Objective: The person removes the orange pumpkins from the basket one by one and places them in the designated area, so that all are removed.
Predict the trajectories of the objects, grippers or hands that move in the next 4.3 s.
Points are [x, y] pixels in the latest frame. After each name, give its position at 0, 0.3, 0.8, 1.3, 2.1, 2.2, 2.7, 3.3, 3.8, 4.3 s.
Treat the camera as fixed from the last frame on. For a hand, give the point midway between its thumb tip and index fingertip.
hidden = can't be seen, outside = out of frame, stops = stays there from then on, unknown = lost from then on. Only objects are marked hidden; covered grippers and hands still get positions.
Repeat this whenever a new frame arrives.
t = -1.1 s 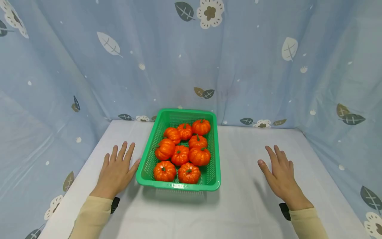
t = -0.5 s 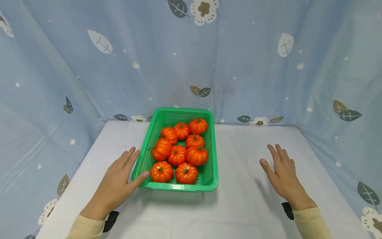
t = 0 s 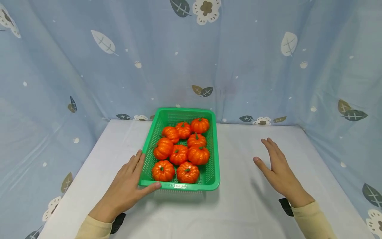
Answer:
small orange pumpkin: [199, 155] [199, 155] [199, 155] [199, 155] [197, 155] [196, 155] [197, 154] [197, 145] [204, 134] [217, 125]
right hand: [259, 150] [242, 149] [220, 147] [201, 147] [194, 154] [193, 155] [193, 155] [192, 147] [201, 135] [214, 126]

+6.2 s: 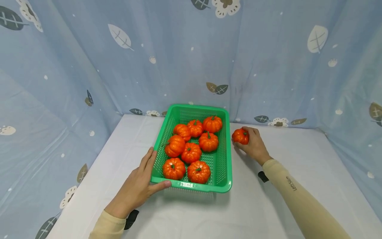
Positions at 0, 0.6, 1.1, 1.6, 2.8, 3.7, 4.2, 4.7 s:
right hand: [239, 136] [240, 136] [242, 134] [240, 127] [200, 153] [193, 153] [190, 152] [189, 153]

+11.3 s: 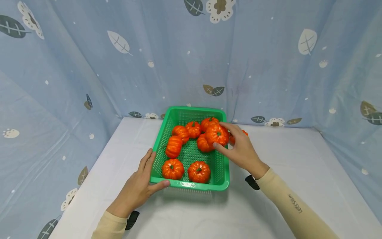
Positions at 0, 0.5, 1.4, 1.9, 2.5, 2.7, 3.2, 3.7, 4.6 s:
small orange pumpkin: [217, 135] [239, 133] [258, 139] [260, 142] [260, 146] stops
right hand: [216, 135] [239, 130] [260, 136] [262, 139] [263, 141] [262, 141] [259, 135] [244, 137] [216, 151]

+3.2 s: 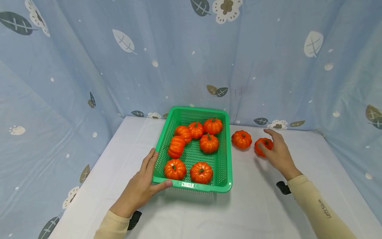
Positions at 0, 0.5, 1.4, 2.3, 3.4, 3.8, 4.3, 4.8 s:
right hand: [263, 137] [247, 139] [219, 152] [197, 158] [194, 169] [195, 172] stops

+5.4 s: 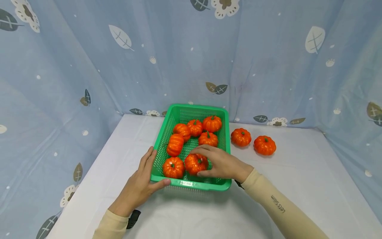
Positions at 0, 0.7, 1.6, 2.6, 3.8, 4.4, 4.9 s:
small orange pumpkin: [196, 163] [205, 148] [233, 139] [272, 135] [283, 144] [285, 146] [287, 148]
right hand: [192, 166] [203, 151] [234, 139] [274, 135] [285, 143] [286, 144] [288, 147]

